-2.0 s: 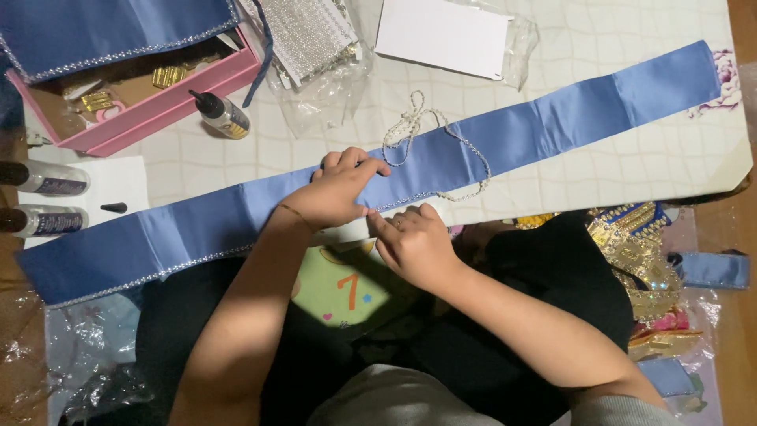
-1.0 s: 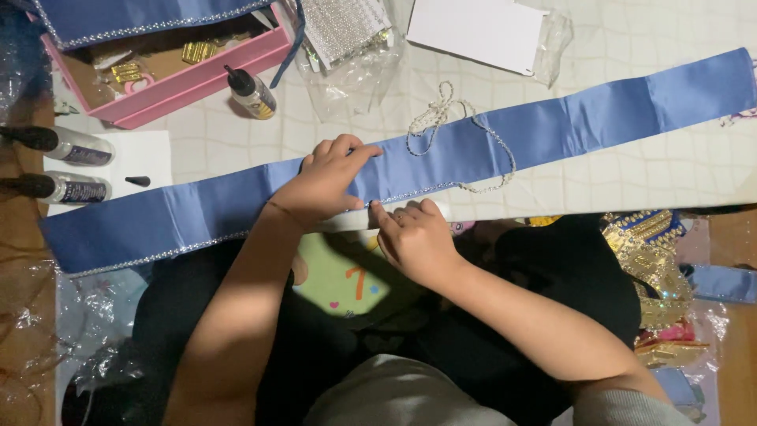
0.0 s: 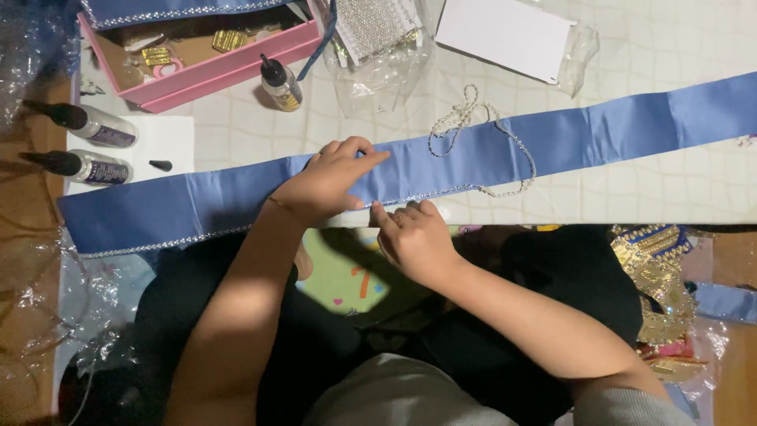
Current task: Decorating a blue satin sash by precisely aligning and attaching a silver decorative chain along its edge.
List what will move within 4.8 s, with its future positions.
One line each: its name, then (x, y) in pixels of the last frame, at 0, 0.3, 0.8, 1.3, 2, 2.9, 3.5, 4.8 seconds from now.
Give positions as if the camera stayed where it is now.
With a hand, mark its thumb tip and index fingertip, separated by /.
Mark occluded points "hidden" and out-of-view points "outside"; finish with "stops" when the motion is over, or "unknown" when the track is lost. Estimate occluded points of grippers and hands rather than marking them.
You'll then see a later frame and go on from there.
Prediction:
left hand: (360, 207)/(385, 161) (357, 208)/(382, 160) (370, 198)/(384, 161) (396, 199)/(401, 160) (421, 198)/(419, 171) (435, 197)/(424, 169) (437, 198)/(425, 169) (426, 201)/(429, 168)
right hand: (383, 226)/(374, 207) (372, 229)/(364, 209) (396, 227)/(390, 205) (411, 224)/(403, 206) (437, 213)/(433, 200) (449, 212)/(444, 204) (453, 213)/(448, 199) (437, 216)/(434, 201)

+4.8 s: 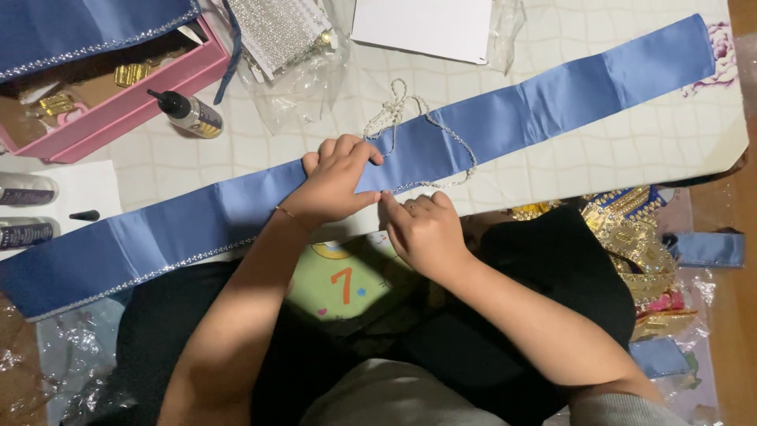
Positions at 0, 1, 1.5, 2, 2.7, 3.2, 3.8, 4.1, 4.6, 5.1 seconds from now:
silver rhinestone chain: (423, 183) (431, 179) (442, 179) (452, 159) (451, 175) (441, 175) stops
left hand: (379, 198)/(377, 163) (408, 199)/(409, 151) (403, 195)/(409, 152) (404, 195)/(409, 153) (404, 192)/(410, 138) (386, 187)/(384, 136) (384, 190)/(384, 138) (382, 187)/(384, 135) (378, 192)/(380, 133) (378, 192)/(378, 133)
right hand: (389, 214)/(383, 198) (446, 147)/(456, 147) (481, 109)/(481, 88) (606, 70)/(636, 35) (453, 132)/(444, 110) (454, 135)/(447, 108) (395, 192)/(406, 180) (396, 193)/(406, 177) stops

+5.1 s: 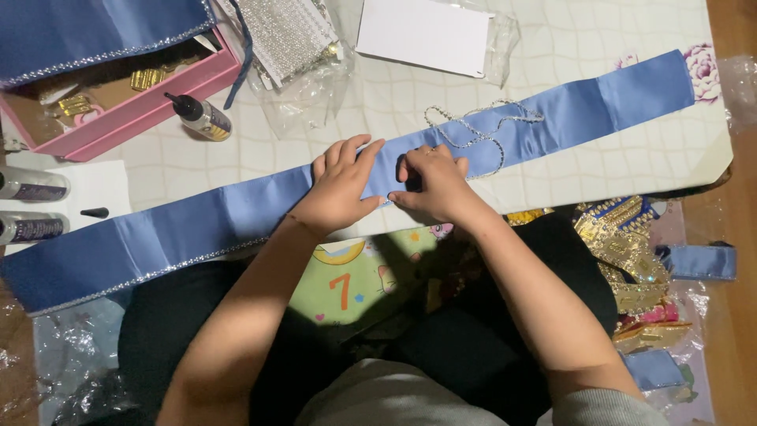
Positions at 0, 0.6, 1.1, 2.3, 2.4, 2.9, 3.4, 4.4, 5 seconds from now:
left hand: (380, 199)/(381, 143) (367, 203)/(366, 141) (365, 206)/(366, 147) (358, 206)/(357, 146) (357, 207)/(358, 147) (358, 208)/(357, 148) (351, 211)/(355, 151) (389, 195)/(391, 151) (403, 195)/(400, 150)
right hand: (394, 202)/(406, 182) (394, 202)/(405, 182) (384, 204)/(400, 178) (384, 204)/(398, 177) (385, 203)/(399, 177) (368, 209)/(382, 182) (370, 210)/(383, 182) (408, 194)/(417, 176) (412, 195)/(423, 176)

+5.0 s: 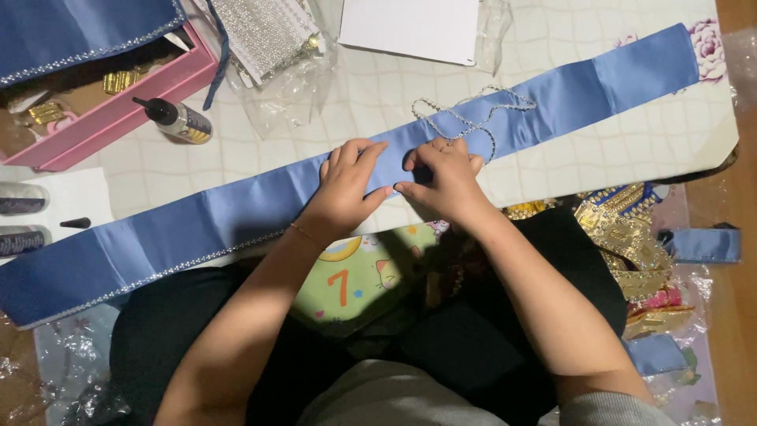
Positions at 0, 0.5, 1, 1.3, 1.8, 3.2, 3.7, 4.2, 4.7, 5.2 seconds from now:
long blue satin sash: (369, 169) (369, 169) (369, 169) (369, 169) (369, 169) (369, 169) (364, 160) (373, 144) (375, 142) (362, 154)
silver rhinestone chain: (435, 178) (434, 177) (434, 176) (433, 175) (432, 176) (432, 183) (411, 189) (411, 189) (411, 189) (397, 206)
left hand: (390, 192)/(386, 146) (390, 193)/(386, 145) (391, 191)/(385, 142) (389, 190)/(384, 142) (396, 189)/(383, 140) (312, 154)/(327, 143) (214, 269)/(184, 241) (171, 275)/(133, 249) (186, 275)/(156, 243) (114, 316)/(97, 279)
right hand: (400, 192)/(411, 172) (405, 191)/(413, 184) (406, 191)/(414, 185) (408, 190)/(416, 184) (415, 182)/(423, 178) (392, 173)/(403, 171) (316, 228)/(309, 204) (303, 231)/(276, 173) (306, 227)/(269, 157) (302, 234)/(251, 168)

